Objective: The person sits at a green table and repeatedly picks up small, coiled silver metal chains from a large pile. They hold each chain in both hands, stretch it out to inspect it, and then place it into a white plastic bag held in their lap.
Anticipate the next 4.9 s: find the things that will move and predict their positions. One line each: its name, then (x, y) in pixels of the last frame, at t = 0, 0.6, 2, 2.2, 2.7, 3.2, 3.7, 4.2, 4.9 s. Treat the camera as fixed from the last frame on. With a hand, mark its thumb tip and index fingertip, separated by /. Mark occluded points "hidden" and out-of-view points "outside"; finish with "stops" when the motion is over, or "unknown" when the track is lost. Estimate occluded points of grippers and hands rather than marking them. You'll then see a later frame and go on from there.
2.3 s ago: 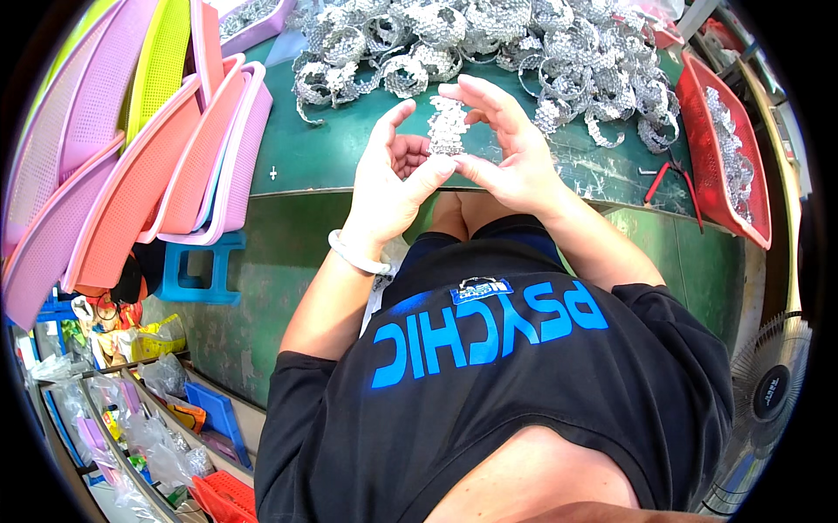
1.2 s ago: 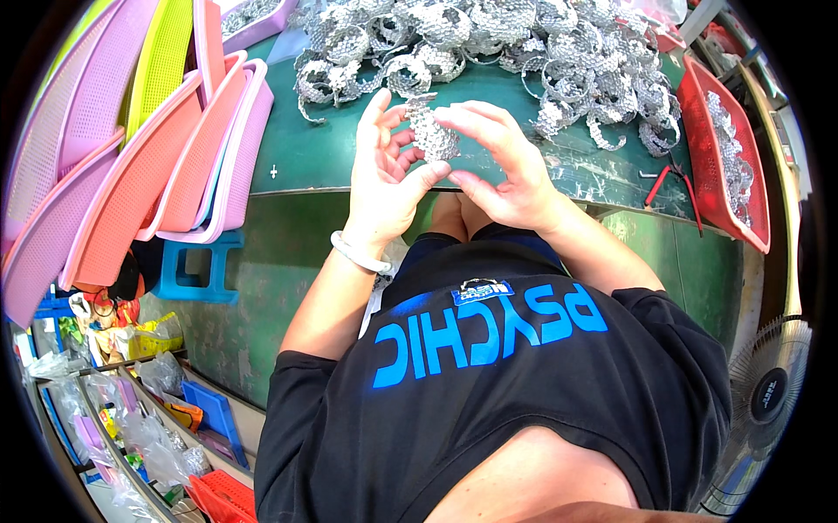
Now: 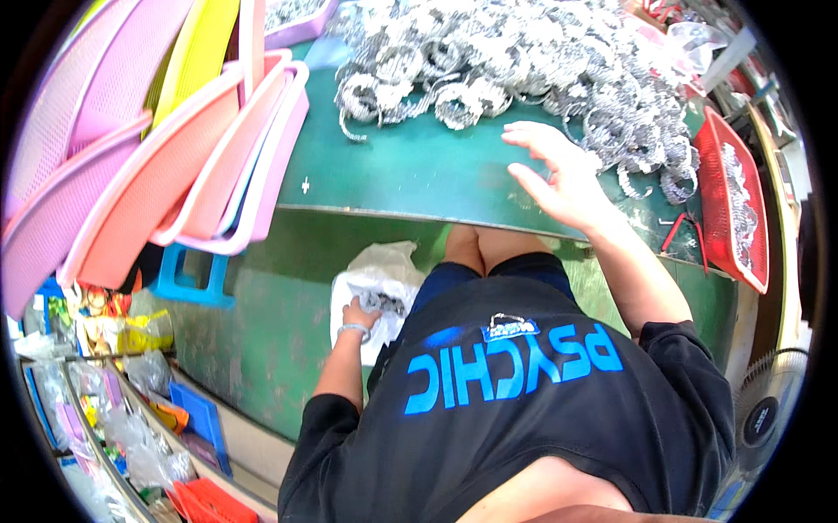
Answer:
silver metal cuff bracelet: hidden hidden outside outside (502, 154) (517, 159) (521, 163) (508, 160) (471, 155)
left hand: (379, 312)/(357, 298) (411, 283)/(399, 263) (442, 265)/(437, 228) (447, 226)/(435, 185) (514, 180)/(491, 114) (530, 205)/(500, 119) (526, 207)/(503, 121) (497, 182)/(488, 126) (427, 144)/(491, 136)
right hand: (519, 170)/(512, 139) (494, 37)/(488, 6) outside (496, 3)/(490, 9) (527, 187)/(518, 163) (530, 199)/(537, 112) (530, 199)/(544, 113) (528, 200)/(552, 115) (525, 206)/(545, 125)

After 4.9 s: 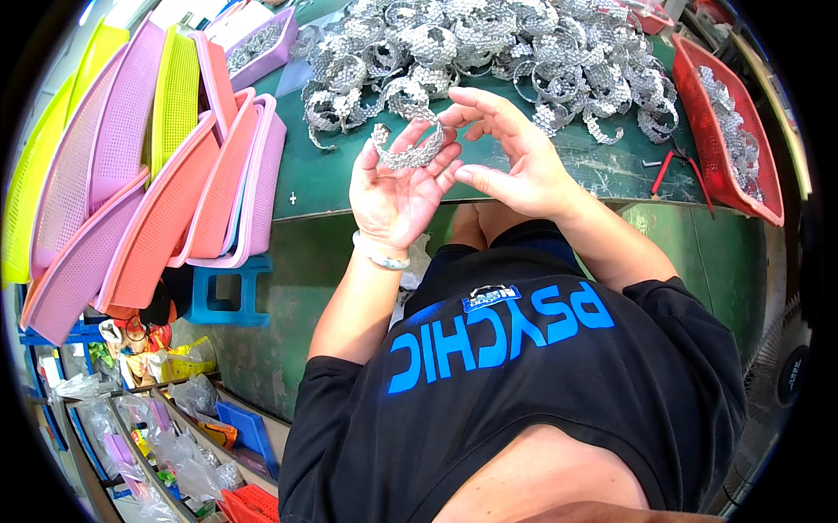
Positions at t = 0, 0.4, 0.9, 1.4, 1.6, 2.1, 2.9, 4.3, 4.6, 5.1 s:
silver metal cuff bracelet: (409, 140) (402, 149) (403, 150) (408, 148) (411, 145) (421, 145) (433, 146) (442, 141) (449, 141) (444, 145)
left hand: (366, 141)/(423, 118) (363, 144)/(423, 119) (359, 143)/(426, 123) (365, 141)/(430, 127) (368, 138)/(433, 126) (406, 160)/(400, 110) (457, 181)/(374, 103) (451, 173)/(399, 114) (442, 173)/(399, 115) (455, 169)/(408, 114)
right hand: (463, 174)/(454, 94) (463, 186)/(445, 120) (463, 176)/(447, 115) (461, 177)/(447, 117) (465, 177)/(450, 115) (464, 168)/(453, 106) (463, 166)/(455, 101) (463, 154)/(458, 105) (484, 131)/(461, 105) (482, 127)/(460, 114)

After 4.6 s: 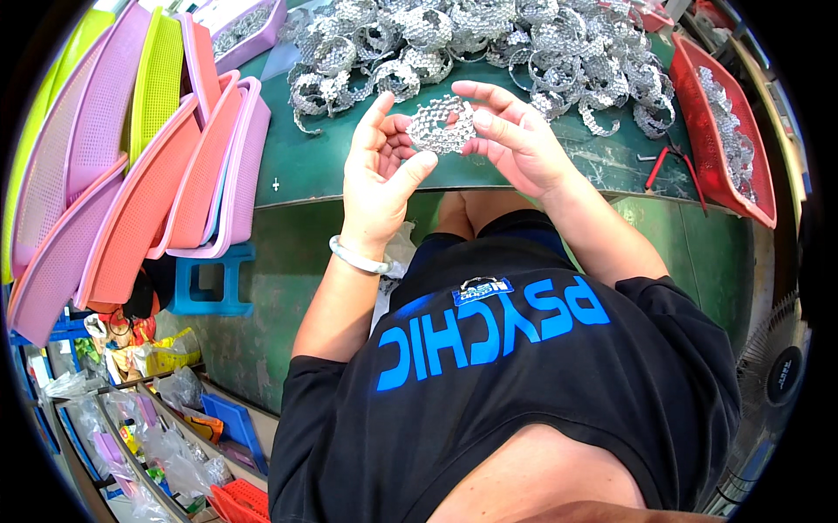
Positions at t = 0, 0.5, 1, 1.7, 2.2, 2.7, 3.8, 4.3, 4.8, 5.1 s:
left hand: (434, 159)/(390, 98) (447, 154)/(399, 97) (452, 153)/(384, 94) (453, 161)/(400, 89) (432, 145)/(409, 105) (448, 154)/(412, 104) (451, 156)/(406, 103) (454, 154)/(404, 107) (440, 153)/(393, 103) (440, 150)/(394, 104)
right hand: (479, 117)/(455, 89) (476, 112)/(453, 99) (454, 146)/(458, 92) (444, 153)/(458, 88) (459, 154)/(455, 85) (464, 162)/(453, 85) (456, 140)/(446, 112) (465, 135)/(466, 88) (482, 118)/(467, 89) (483, 115)/(463, 91)

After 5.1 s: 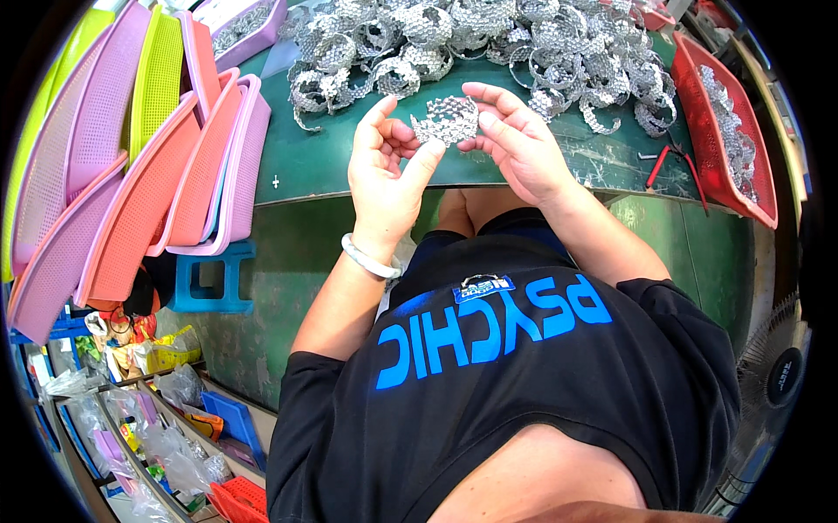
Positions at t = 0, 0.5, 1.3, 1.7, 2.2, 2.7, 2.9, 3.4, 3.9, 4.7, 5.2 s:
silver metal cuff bracelet: (445, 122) (441, 119) (435, 124) (438, 127) (442, 132) (399, 165) (353, 226) hidden hidden hidden hidden
left hand: (440, 148)/(394, 101) (419, 136)/(410, 115) (430, 143)/(403, 116) (451, 153)/(407, 112) (457, 162)/(411, 111) (408, 189)/(379, 148) (359, 239)/(344, 208) (375, 297)/(362, 283) (396, 273)/(384, 253) (404, 243)/(399, 210) (392, 224)/(387, 191)
right hand: (483, 112)/(464, 89) (473, 118)/(462, 90) (471, 122)/(464, 96) (469, 127)/(459, 100) (463, 136)/(450, 103) (455, 148)/(438, 114) (475, 125)/(459, 99) (457, 101)/(442, 82) (389, 41)/(372, 18) (344, 59)/(318, 27) (331, 71)/(312, 19)

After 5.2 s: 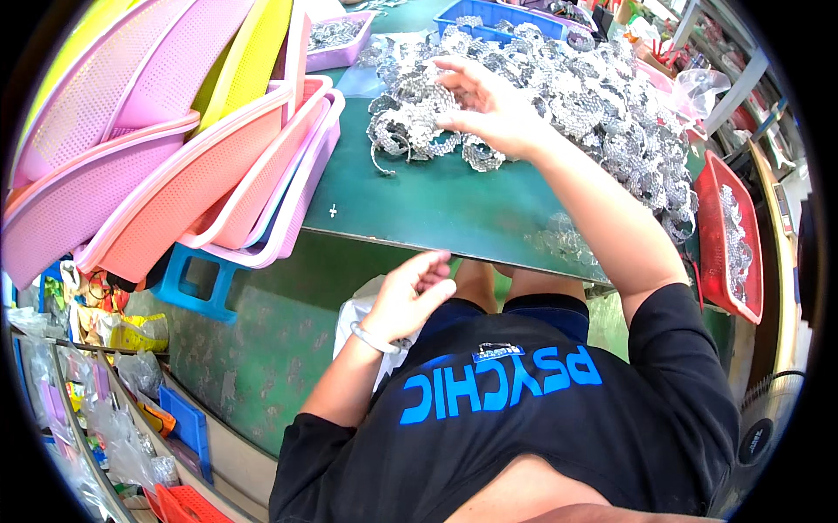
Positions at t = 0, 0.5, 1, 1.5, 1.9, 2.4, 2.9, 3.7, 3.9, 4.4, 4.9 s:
silver metal cuff bracelet: (433, 97) (506, 194) (534, 208) (537, 214) (532, 212) (530, 210) (530, 213) (531, 215) (527, 211) (530, 214) (532, 217)
left hand: (449, 287)/(447, 254) (514, 226)/(484, 169) (543, 246)/(512, 174) (544, 230)/(515, 174) (545, 239)/(521, 178) (540, 247)/(515, 175) (534, 255)/(517, 178) (538, 246)/(518, 180) (536, 247)/(517, 177) (526, 249)/(523, 187) (522, 241)/(498, 173)
right hand: (442, 125)/(436, 64) (520, 233)/(519, 149) (545, 248)/(553, 162) (542, 248)/(562, 170) (540, 250)/(559, 171) (548, 241)/(547, 170) (539, 240)/(545, 169) (536, 254)/(555, 169) (543, 253)/(554, 168) (540, 241)/(538, 173) (541, 258)/(555, 169)

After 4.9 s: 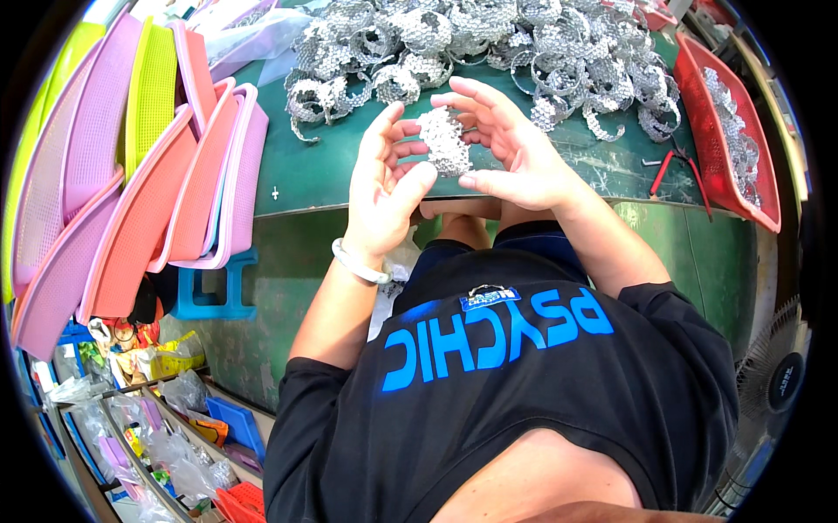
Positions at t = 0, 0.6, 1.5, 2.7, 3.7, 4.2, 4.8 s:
silver metal cuff bracelet: (444, 141) (438, 141) (434, 139) (395, 148) (393, 155) (436, 166) (452, 153)
left hand: (436, 171)/(398, 106) (429, 156)/(412, 109) (389, 140)/(434, 124) (379, 146)/(418, 136) (375, 141)/(426, 132) (417, 153)/(417, 118) (453, 197)/(412, 117)
right hand: (468, 184)/(454, 80) (469, 169)/(462, 75) (465, 153)/(453, 89) (464, 172)/(450, 104) (465, 177)/(446, 121) (449, 179)/(440, 112) (456, 182)/(450, 96)

